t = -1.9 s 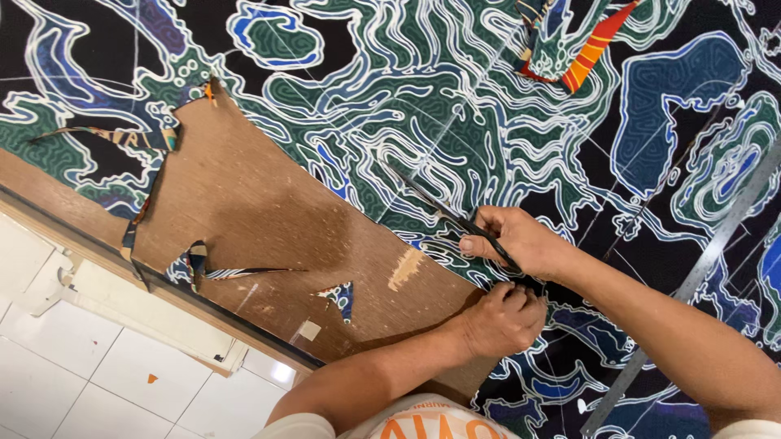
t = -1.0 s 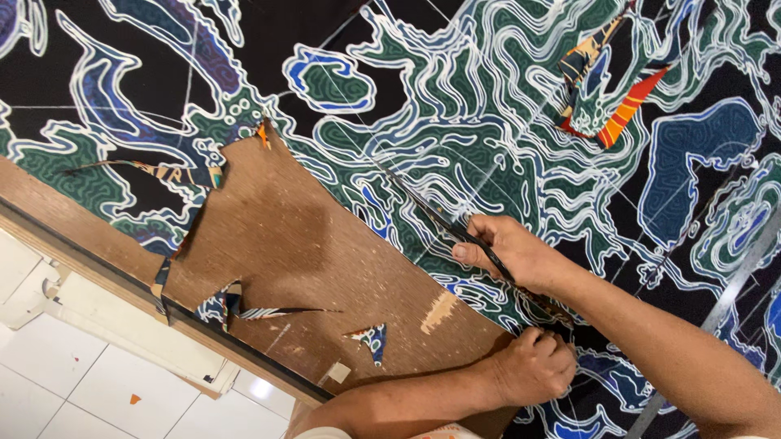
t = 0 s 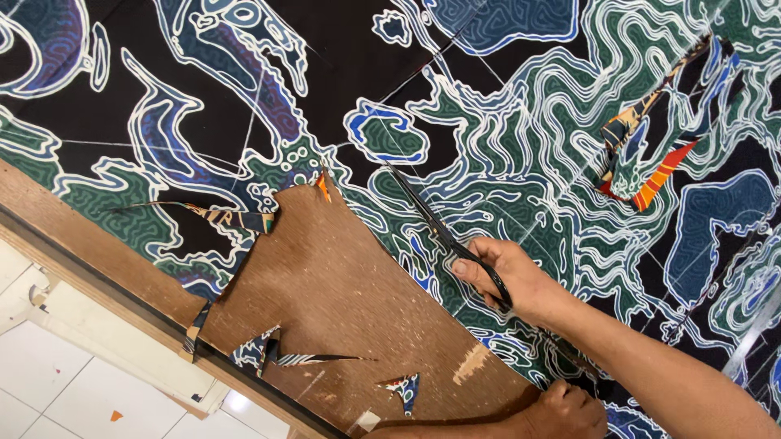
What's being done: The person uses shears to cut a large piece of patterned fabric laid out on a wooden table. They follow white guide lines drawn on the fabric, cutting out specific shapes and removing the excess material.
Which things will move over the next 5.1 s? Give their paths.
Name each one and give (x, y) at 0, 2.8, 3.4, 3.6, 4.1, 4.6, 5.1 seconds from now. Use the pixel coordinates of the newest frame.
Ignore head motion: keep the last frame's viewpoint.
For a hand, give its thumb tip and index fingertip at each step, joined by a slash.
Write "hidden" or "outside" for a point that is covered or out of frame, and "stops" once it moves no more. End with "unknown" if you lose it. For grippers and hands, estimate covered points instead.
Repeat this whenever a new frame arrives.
black shears: (454, 245) (482, 165) (718, 397) outside (570, 414) (537, 424) outside
curved patterned fabric strip: hidden (462, 299) (472, 263) (491, 276) (459, 247) (596, 322) (738, 183)
left hand: (594, 421)/(577, 422) (580, 405)/(564, 401) (615, 399)/(612, 390) (573, 346)/(583, 335) (470, 282)/(467, 275) (687, 328)/(693, 315) outside
right hand: (455, 262)/(472, 279) (517, 208)/(542, 175) (707, 408)/(700, 418) outside (551, 418)/(548, 427) (518, 428)/(512, 434) outside

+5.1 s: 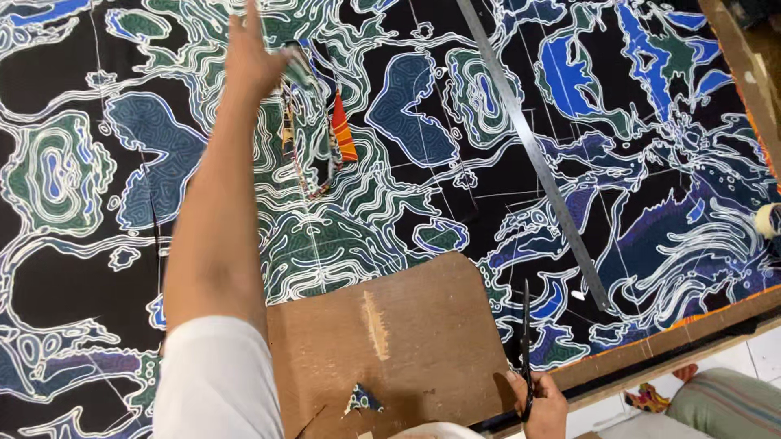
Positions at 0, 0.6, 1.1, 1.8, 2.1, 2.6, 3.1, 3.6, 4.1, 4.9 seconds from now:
black shears: (526, 360) (514, 333) (544, 238) (383, 268) (346, 249) (259, 226) (244, 217) (220, 229) (200, 234) (172, 259)
left hand: (298, 60)/(269, 14) (429, 320)/(421, 298) (386, 311)/(374, 293) (214, 333)/(163, 344) (223, 304)/(202, 304) (210, 309)/(187, 298) (199, 304)/(178, 293) (193, 302)/(173, 290) (188, 298)/(172, 287) (191, 294)/(176, 283)
right hand: (512, 373)/(517, 378) (504, 346)/(519, 349) (540, 267)/(545, 262) (407, 287)/(414, 281) (364, 265)/(377, 257) (272, 238)/(282, 216) (259, 221)/(262, 193) (231, 229)/(240, 203) (207, 235)/(216, 207) (176, 257)/(187, 227)

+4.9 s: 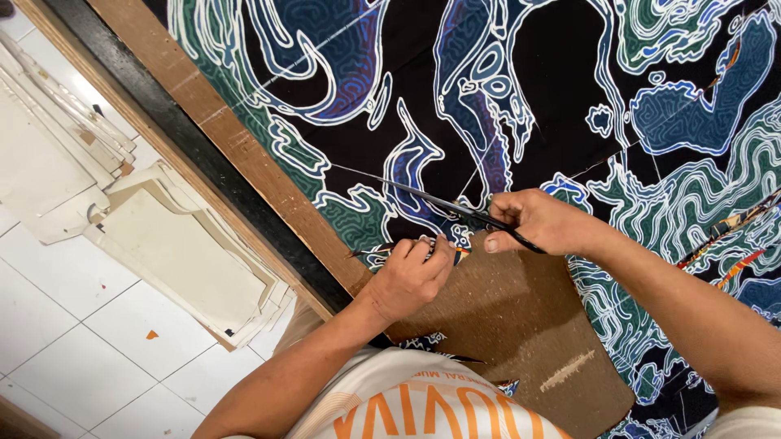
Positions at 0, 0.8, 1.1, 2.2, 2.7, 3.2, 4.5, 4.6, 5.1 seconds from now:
black shears: (464, 211) (433, 200) (428, 199) (379, 198) (363, 187) (356, 182) (358, 188) (357, 189) (350, 192)
patterned fabric offcut: hidden hidden hidden (398, 228) (445, 225) (455, 213) (436, 239) stops
left hand: (440, 264)/(450, 245) (442, 269)/(449, 250) (442, 269)/(447, 258) (450, 277)/(458, 267) (467, 276)/(477, 267) (476, 256)/(485, 242) (305, 128)/(305, 141) (305, 128)/(305, 141) (310, 133)/(308, 145)
right hand: (483, 247)/(506, 234) (448, 236)/(477, 224) (433, 231)/(464, 217) (380, 225)/(402, 229) (362, 214)/(383, 224) (351, 199)/(378, 217) (352, 213)/(371, 221) (352, 213)/(372, 221) (344, 213)/(364, 225)

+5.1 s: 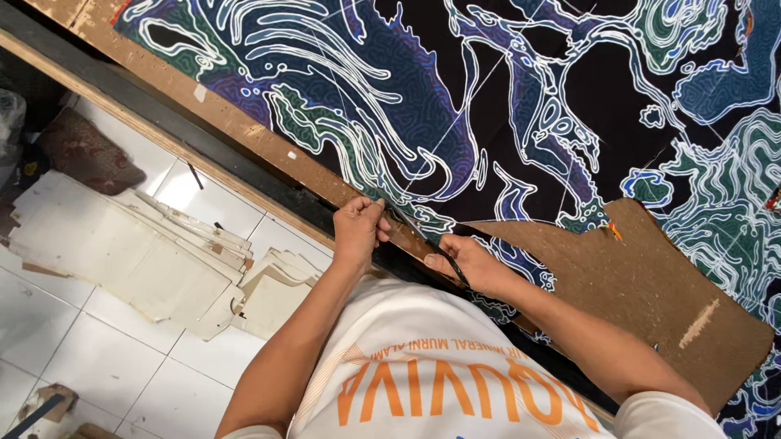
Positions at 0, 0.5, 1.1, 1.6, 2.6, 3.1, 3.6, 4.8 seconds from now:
black shears: (425, 240) (410, 234) (398, 216) (391, 208) (383, 169) (381, 149) (377, 121) (401, 217)
left hand: (382, 200)/(382, 210) (380, 200)/(380, 211) (377, 198)/(368, 206) (357, 162)/(360, 139) (347, 162)/(360, 142) (350, 164)/(361, 142) (350, 162)/(360, 141) (290, 122)/(301, 77)
right hand: (425, 260)/(443, 267) (407, 251)/(424, 261) (394, 237)/(406, 250) (385, 227)/(396, 240) (376, 191)/(386, 209) (377, 168)/(390, 184) (372, 143)/(388, 160) (399, 255)/(408, 262)

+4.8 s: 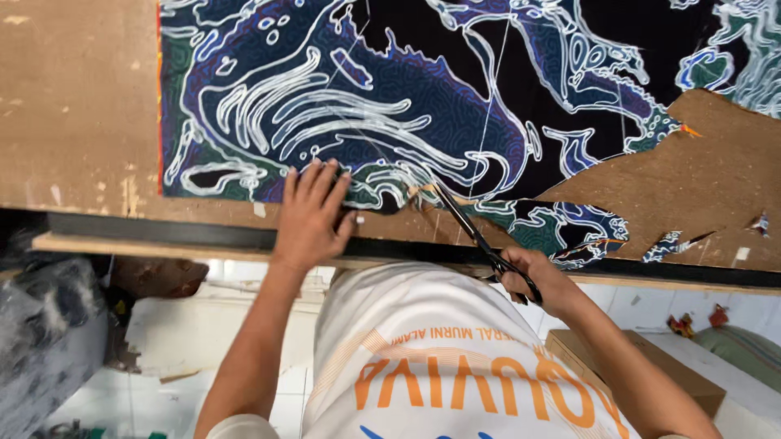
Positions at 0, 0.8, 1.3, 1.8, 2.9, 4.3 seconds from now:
black shears: (481, 243) (362, 261) (333, 239) (323, 224) (321, 174) (318, 188)
large patterned fabric sheet: (439, 91) (439, 91) (439, 91) (439, 91) (439, 91) (318, 13)
left hand: (354, 217)/(346, 179) (305, 198)/(311, 170) (298, 184)/(312, 165) (292, 180)/(308, 162) (284, 177)/(302, 159) (247, 127)/(246, 120)
right hand: (495, 280)/(506, 279) (359, 284)/(367, 294) (321, 255)/(328, 272) (311, 239)/(314, 251) (308, 188)/(313, 207) (306, 197)/(306, 218)

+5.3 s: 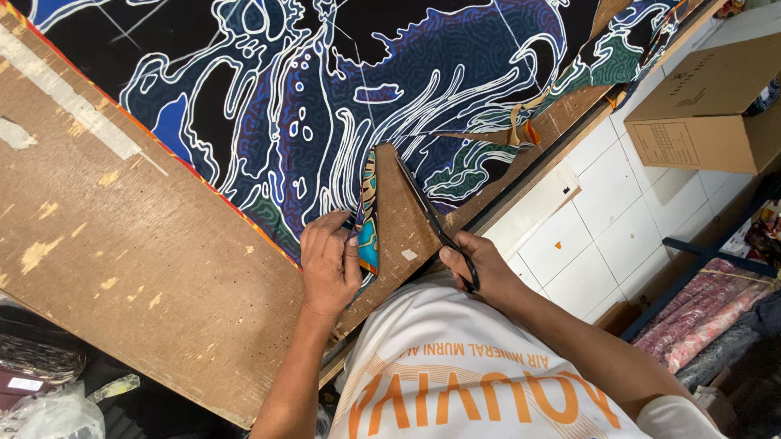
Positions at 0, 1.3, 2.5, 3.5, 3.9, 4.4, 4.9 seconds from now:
black shears: (439, 229) (388, 175) (371, 134) (408, 89) (415, 78) (414, 77) (552, 164)
large patterned fabric sheet: (317, 98) (306, 69) (296, 41) (296, 41) (296, 41) (302, 24) outside
left hand: (354, 236)/(350, 235) (371, 252)/(373, 232) (373, 255)/(374, 236) (382, 253)/(380, 241) (387, 252)/(384, 242) (370, 249)/(365, 243) (389, 198)/(368, 164)
right hand: (437, 249)/(448, 262) (386, 195)/(389, 212) (371, 151)/(375, 175) (415, 108)/(433, 132) (420, 101)/(440, 115) (417, 104)/(441, 114) (551, 183)/(557, 196)

